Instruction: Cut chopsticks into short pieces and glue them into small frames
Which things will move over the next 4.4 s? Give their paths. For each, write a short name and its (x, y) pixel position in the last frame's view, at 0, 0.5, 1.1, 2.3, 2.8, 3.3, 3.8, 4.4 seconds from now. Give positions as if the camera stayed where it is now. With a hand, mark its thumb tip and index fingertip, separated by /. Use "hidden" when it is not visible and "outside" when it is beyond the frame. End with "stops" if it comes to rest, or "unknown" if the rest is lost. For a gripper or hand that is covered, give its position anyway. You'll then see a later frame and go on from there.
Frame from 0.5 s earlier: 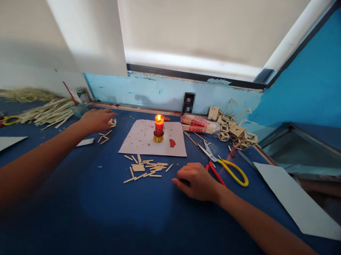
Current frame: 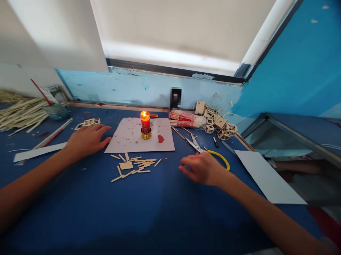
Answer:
scissors with red and yellow handles: (200, 149) (200, 149) (200, 149) (200, 149) (200, 149) (200, 149) (194, 147) (201, 152)
translucent glue stick: (229, 147) (226, 146) (225, 134) (185, 143) stops
left hand: (110, 138)/(109, 128) (108, 138)/(108, 129) (109, 140)/(109, 130) (110, 140)/(112, 133) (111, 140)/(111, 134) (104, 140)/(105, 137) (143, 170)/(147, 168) (147, 170)/(147, 173)
right hand: (184, 165)/(188, 166) (226, 147)/(229, 148) (226, 121)/(220, 121) (211, 117)/(206, 129) unknown

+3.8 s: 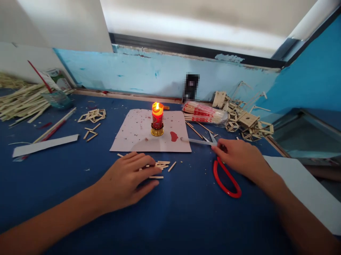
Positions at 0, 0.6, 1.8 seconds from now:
scissors with red and yellow handles: (217, 149) (224, 154) hidden
left hand: (155, 176)/(160, 173) (159, 176)/(159, 177) (250, 209)/(238, 204)
right hand: (214, 147)/(221, 154) (225, 168)/(232, 161) unknown

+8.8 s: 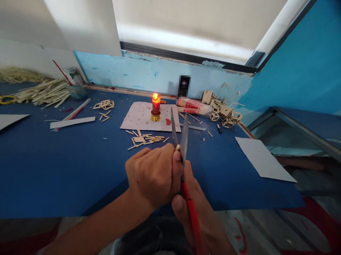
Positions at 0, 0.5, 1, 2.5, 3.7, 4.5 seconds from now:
scissors with red and yellow handles: (182, 170) (180, 168) hidden (181, 177) (202, 158) (225, 149)
short chopstick piece: (177, 148) (175, 146) (169, 147) (175, 152) (168, 170) (180, 173)
left hand: (174, 152)/(174, 172) (175, 151)/(166, 170) (168, 151)/(168, 174) (173, 156)/(164, 178) (170, 172)/(186, 157) (174, 178)/(174, 175)
right hand: (166, 199)/(167, 168) (168, 177)/(172, 173) unknown

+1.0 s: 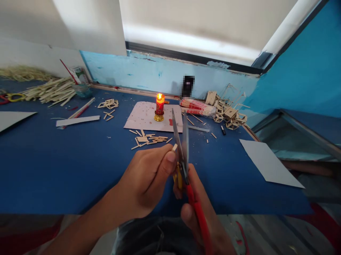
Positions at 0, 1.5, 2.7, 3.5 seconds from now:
scissors with red and yellow handles: hidden (186, 179) (208, 160) (231, 151)
short chopstick piece: (174, 148) (180, 154) (173, 172) (184, 175)
left hand: (173, 152)/(172, 176) (178, 158)/(169, 180) (174, 173)/(190, 159) (178, 180)/(179, 177)

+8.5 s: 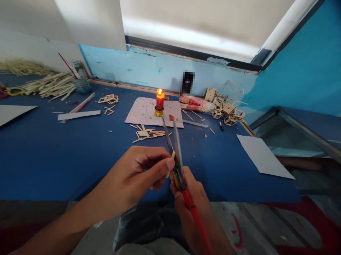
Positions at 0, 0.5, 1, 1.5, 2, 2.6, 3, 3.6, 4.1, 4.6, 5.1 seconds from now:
scissors with red and yellow handles: (180, 177) (195, 170) (189, 174) (182, 179) (211, 161) (228, 156) (218, 148) (199, 147) stops
short chopstick piece: (172, 158) (157, 152) (173, 158) (174, 158) (148, 139) (135, 133) (127, 129) (118, 125) stops
small orange utility knife: (166, 98) (166, 98) (166, 98) (166, 98) (166, 98) (166, 98) (166, 98) (166, 98) (157, 96) (192, 94) (188, 93)
left hand: (178, 160)/(168, 183) (159, 155)/(164, 167) (171, 161)/(167, 182) (174, 162)/(169, 182) (149, 140)/(148, 141) (136, 135)/(133, 135) (155, 136)/(152, 139) (150, 136)/(149, 140) (147, 133)/(150, 133) (149, 135)/(151, 136) (149, 138)/(151, 139)
right hand: (171, 187)/(170, 186) (192, 193)/(182, 174) unknown

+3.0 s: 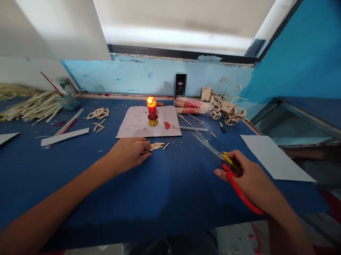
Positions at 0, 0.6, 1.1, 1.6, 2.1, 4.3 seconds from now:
scissors with red and yellow handles: (224, 159) (201, 157) (201, 157) (201, 157) (201, 157) hidden
short chopstick piece: (118, 148) (110, 144) stops
short chopstick piece: hidden hidden hidden hidden (149, 153) (175, 212)
small orange utility knife: (159, 104) (159, 104) (150, 104) (187, 97) (182, 97) (149, 104)
left hand: (150, 152)/(148, 155) (145, 153)/(144, 157) (141, 150)/(144, 149) (143, 152)/(146, 152) (144, 155)/(146, 157) (181, 218)/(174, 222)
right hand: (216, 169)/(225, 164) (210, 158)/(212, 152) (155, 107)/(156, 105) (186, 99)/(189, 99) (182, 100)/(185, 98) unknown

